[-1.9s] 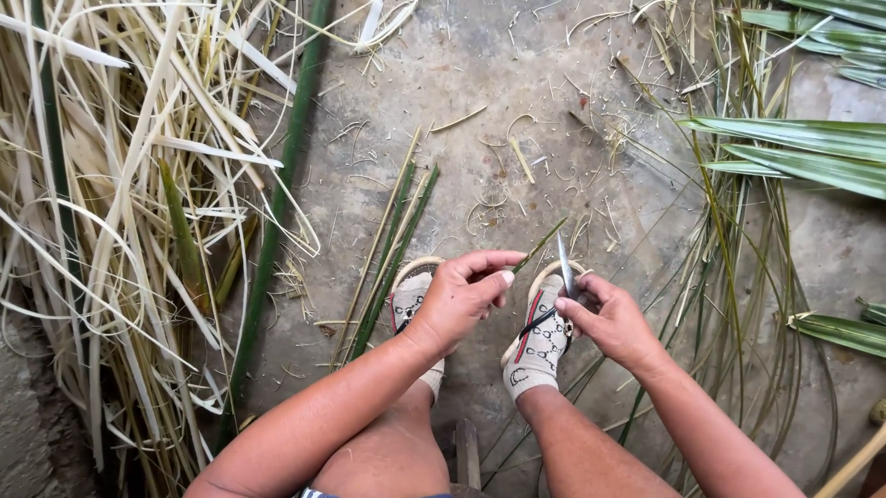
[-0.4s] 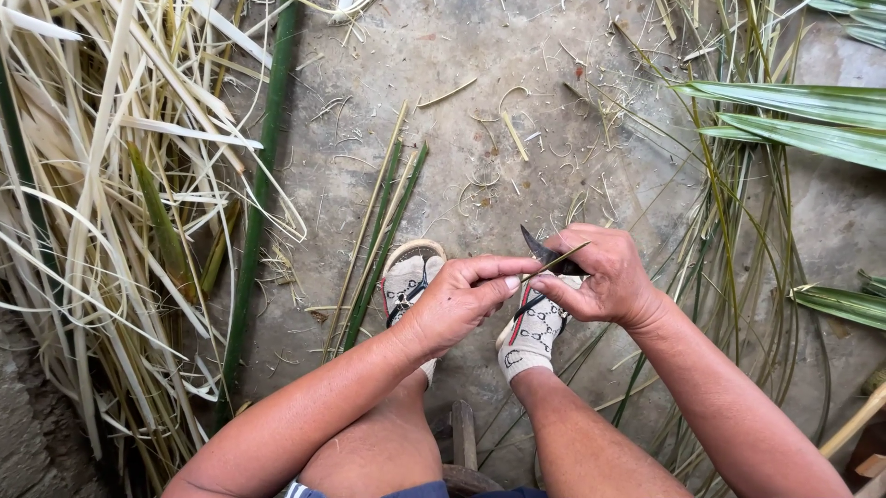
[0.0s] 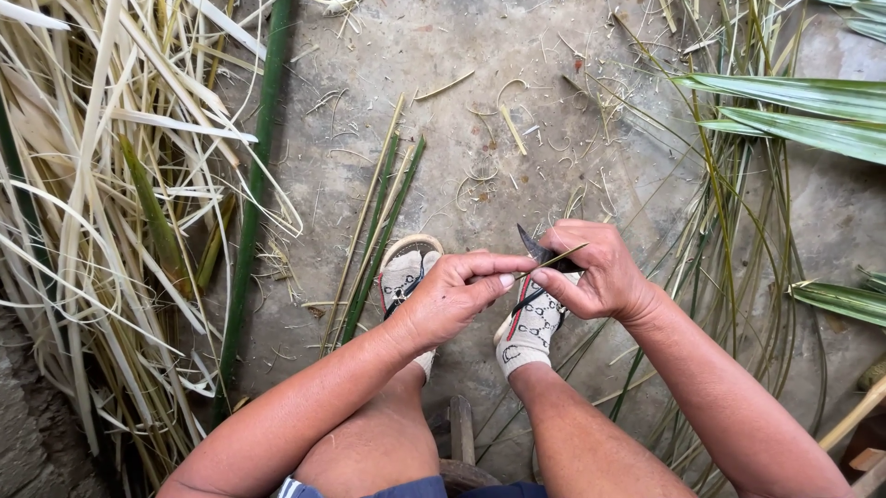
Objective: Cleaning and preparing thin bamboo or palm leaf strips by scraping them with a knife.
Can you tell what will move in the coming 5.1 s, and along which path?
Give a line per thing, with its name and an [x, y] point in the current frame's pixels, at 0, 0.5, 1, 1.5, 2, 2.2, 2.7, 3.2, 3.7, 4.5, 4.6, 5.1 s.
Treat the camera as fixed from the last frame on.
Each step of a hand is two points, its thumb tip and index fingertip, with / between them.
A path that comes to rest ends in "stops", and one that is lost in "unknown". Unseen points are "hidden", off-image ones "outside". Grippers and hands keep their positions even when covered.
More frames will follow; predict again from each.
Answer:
small curved knife: [541, 253] [536, 262] [528, 274] [528, 283] [528, 287] [531, 285] [530, 290] [532, 285] [534, 284] [534, 280] [531, 285] [539, 283]
thin green bamboo strip: [523, 274] [521, 281] [516, 290] [518, 298] [518, 299] [519, 297] [517, 301] [521, 300] stops
left hand: [509, 280]/[527, 258] [506, 285]/[528, 265] [503, 293]/[521, 278] [503, 306]/[520, 294] [503, 307]/[518, 299] [502, 305]/[517, 296] [501, 307]/[518, 301] [505, 305]/[523, 297] stops
right hand: [536, 272]/[542, 264] [534, 279]/[546, 272] [522, 295]/[537, 280] [523, 300]/[541, 289] [520, 302]/[538, 286] [519, 302]/[543, 288] [521, 304]/[538, 288] [524, 301]/[541, 287] [526, 299]/[548, 288] [527, 299]/[543, 286] [523, 302]/[539, 287] [525, 301]/[547, 285]

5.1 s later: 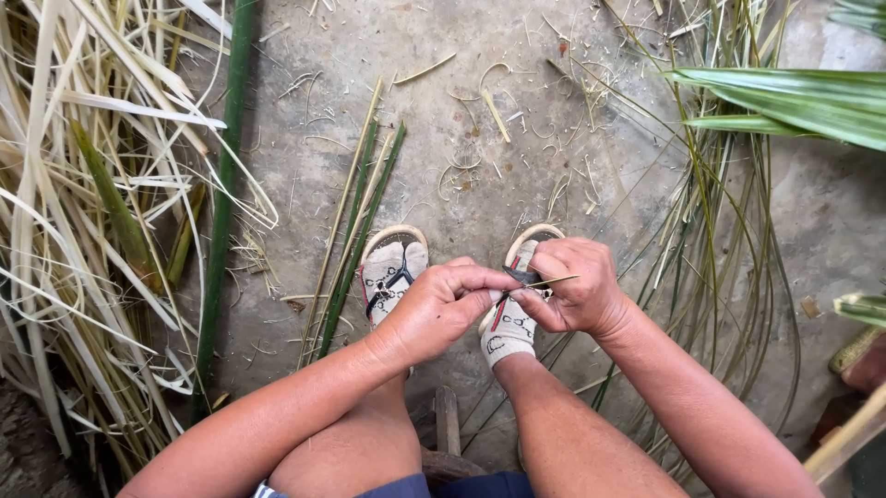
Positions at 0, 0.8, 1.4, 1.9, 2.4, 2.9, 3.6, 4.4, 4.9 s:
small curved knife: [529, 278] [528, 255] [512, 210] [453, 214] stops
thin green bamboo strip: [512, 290] [501, 263] [502, 252] stops
left hand: [494, 297]/[514, 284] [485, 276]/[504, 253] [481, 268]/[499, 243] stops
right hand: [514, 294]/[536, 278] [503, 265]/[535, 270] [502, 248]/[524, 196] [505, 238]/[508, 231] [527, 213]/[536, 198] [566, 176]/[569, 182] [517, 223]/[525, 218] [520, 230]/[520, 228] [523, 227]/[523, 228]

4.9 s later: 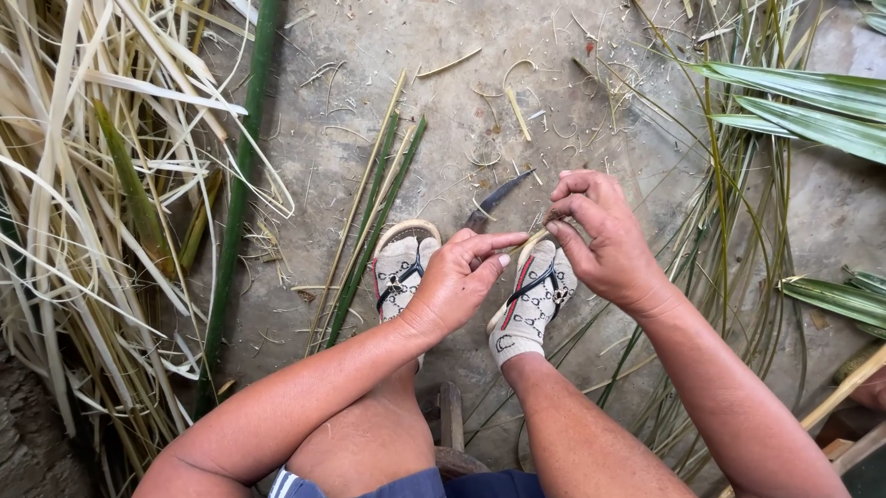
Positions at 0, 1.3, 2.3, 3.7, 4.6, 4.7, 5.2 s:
thin green bamboo strip: [521, 243] [529, 231] [531, 230] [497, 236] [539, 269] [538, 263] [518, 268]
left hand: [502, 260]/[521, 235] [511, 240]/[530, 215] [546, 202]/[543, 225] [500, 129]/[501, 194] [541, 125]/[552, 195] [537, 126]/[546, 195] [485, 95]/[505, 156]
right hand: [550, 221]/[549, 222] [552, 225]/[557, 212] [564, 239]/[570, 227] [510, 244]/[507, 235] [548, 280]/[544, 275] [549, 289]/[545, 283] [521, 320]/[522, 314]

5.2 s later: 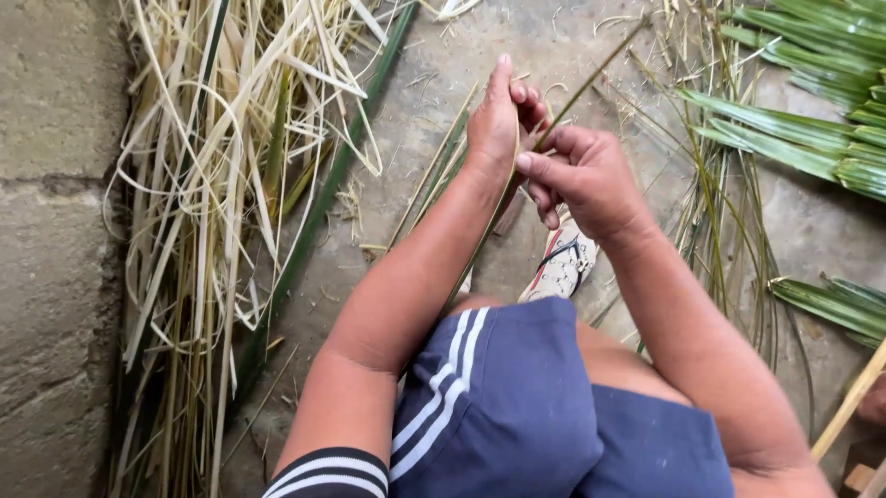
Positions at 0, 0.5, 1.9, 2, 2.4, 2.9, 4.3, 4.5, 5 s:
thin green bamboo strip: [522, 163] [520, 153] [504, 172] [499, 178] [522, 154] [509, 169] [516, 171] [526, 167] [512, 177]
left hand: [501, 61]/[512, 103] [525, 73]/[528, 109] [509, 92]/[512, 120] [501, 89]/[505, 116] [533, 90]/[535, 119] [520, 74]/[531, 103] [529, 65]/[540, 103] [538, 82]/[542, 121] [550, 80]/[559, 121]
right hand: [526, 166]/[526, 166] [526, 149]/[530, 144] [511, 169]/[516, 162] [504, 178]/[509, 170] [527, 152]/[533, 149] [516, 164]/[522, 160] [521, 171]/[527, 168] [530, 166]/[537, 161] [520, 175]/[526, 171]

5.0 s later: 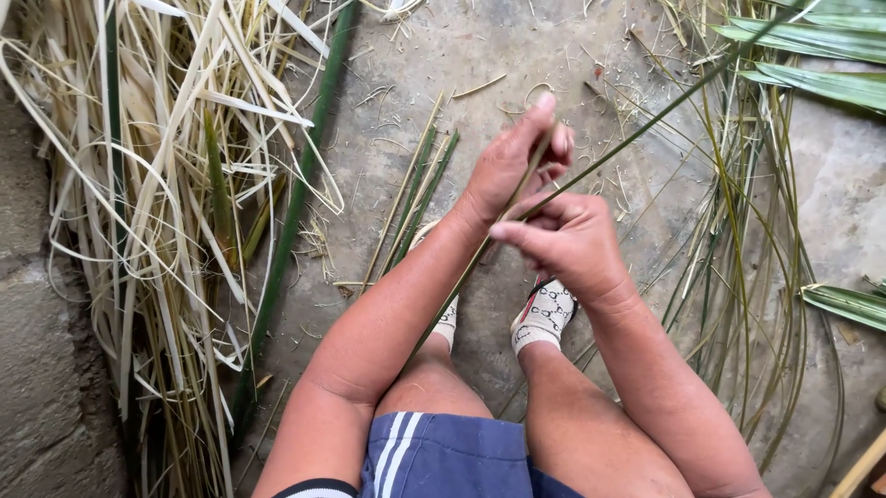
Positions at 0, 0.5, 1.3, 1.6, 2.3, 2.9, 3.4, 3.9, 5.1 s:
thin green bamboo strip: [500, 224] [515, 217] [509, 233] [548, 201] [538, 221] [555, 208] [521, 230] [539, 198] [555, 196]
left hand: [539, 102]/[554, 149] [514, 102]/[526, 145] [509, 93]/[521, 134] [553, 110]/[569, 147] [569, 121]/[583, 160] [582, 136]/[588, 171] [552, 96]/[566, 133] [547, 103]/[552, 151] [579, 100]/[579, 154]
right hand: [508, 224]/[515, 216] [517, 219]/[527, 210] [515, 240]/[518, 226] [550, 204]/[558, 193] [537, 225]/[546, 212] [551, 214]/[562, 200] [521, 238]/[531, 222] [540, 202]/[549, 190] [558, 208]/[564, 194]

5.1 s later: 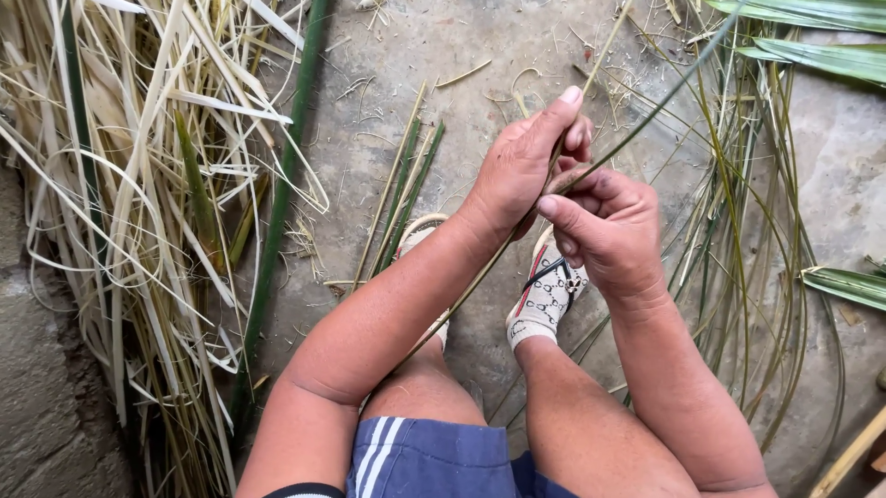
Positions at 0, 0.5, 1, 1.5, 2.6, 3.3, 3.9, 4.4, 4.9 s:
thin green bamboo strip: [545, 196] [554, 193] [532, 221] [565, 190] [520, 233] [507, 246] [512, 254] [533, 219] [543, 208]
left hand: [567, 96]/[569, 151] [566, 103]/[583, 161] [529, 91]/[543, 137] [567, 113]/[578, 155] [524, 102]/[538, 138] [527, 112]/[541, 138] [512, 120]/[524, 147] [530, 128]/[538, 162] [560, 143]/[561, 171]
right hand: [550, 208]/[556, 193] [558, 202]/[566, 190] [537, 222]/[542, 214] [571, 188]/[575, 182] [525, 237]/[532, 226] [511, 256]/[516, 240] [515, 258]/[521, 245] [533, 225]/[537, 214] [545, 213]/[549, 202]

